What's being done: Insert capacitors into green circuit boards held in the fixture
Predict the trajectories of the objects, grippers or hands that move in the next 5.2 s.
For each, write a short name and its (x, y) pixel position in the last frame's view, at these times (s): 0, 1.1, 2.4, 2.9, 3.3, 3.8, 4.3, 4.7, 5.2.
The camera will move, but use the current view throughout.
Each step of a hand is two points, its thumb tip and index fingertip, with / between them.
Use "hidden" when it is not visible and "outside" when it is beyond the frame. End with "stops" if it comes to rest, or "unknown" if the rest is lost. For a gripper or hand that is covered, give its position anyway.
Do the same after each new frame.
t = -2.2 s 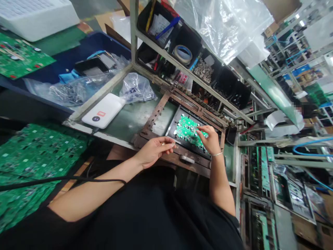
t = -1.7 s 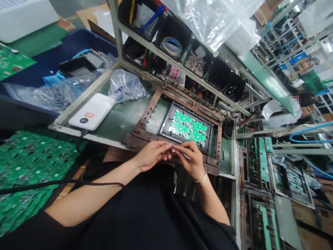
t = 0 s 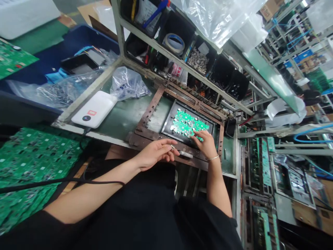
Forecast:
small capacitor: hidden hidden hidden hidden hidden (170, 134) (207, 133) stops
left hand: (176, 147)/(177, 146) (188, 157)/(186, 165) (184, 154)/(183, 162) (166, 139)/(168, 148) (161, 137)/(164, 145) (173, 137)/(172, 141) (186, 149)/(186, 152) (180, 145)/(180, 149) (180, 145)/(181, 149)
right hand: (191, 136)/(190, 134) (211, 145)/(209, 144) (207, 146)/(206, 142) (208, 75)/(206, 73) (205, 70)/(204, 72) (173, 145)/(165, 143) (206, 137)/(204, 135) (209, 133)/(208, 133) (208, 132)/(207, 133)

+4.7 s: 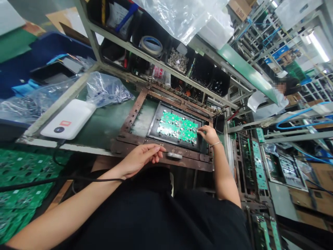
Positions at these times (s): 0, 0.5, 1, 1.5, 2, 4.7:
left hand: (162, 148)/(165, 152) (162, 148)/(166, 151) (164, 149)/(167, 153) (159, 146)/(162, 149) (119, 134)/(123, 134) unknown
right hand: (198, 131)/(197, 132) (197, 131)/(196, 132) (196, 131)/(196, 131) (199, 135)/(198, 135) (185, 149)/(183, 146) unknown

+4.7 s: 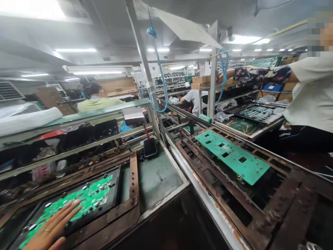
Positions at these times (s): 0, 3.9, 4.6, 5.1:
brown fixture with green cover plate: (232, 160) (232, 160) (232, 160) (241, 172)

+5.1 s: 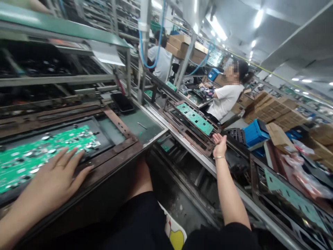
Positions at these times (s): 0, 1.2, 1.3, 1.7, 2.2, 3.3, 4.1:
brown fixture with green circuit board: (44, 154) (44, 154) (44, 154) (44, 154) (17, 173) (134, 151) (188, 133)
brown fixture with green cover plate: (193, 124) (154, 88) (152, 85) (154, 89) stops
right hand: (224, 135)/(216, 134) (154, 82)/(154, 85) (149, 80)/(150, 82) (63, 183)/(73, 169) (47, 193)/(31, 200) (172, 155)/(172, 161) (211, 128)/(211, 132)

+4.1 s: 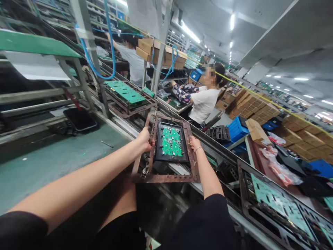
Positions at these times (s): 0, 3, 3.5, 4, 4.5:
brown fixture with green circuit board: (168, 144) (207, 155) stops
brown fixture with empty black tray: hidden (179, 179) (170, 174) (167, 170) (167, 183)
right hand: (190, 136)/(190, 140) (179, 185)/(182, 182) (174, 176)/(177, 177) (172, 178)/(175, 180) (167, 201)/(170, 206)

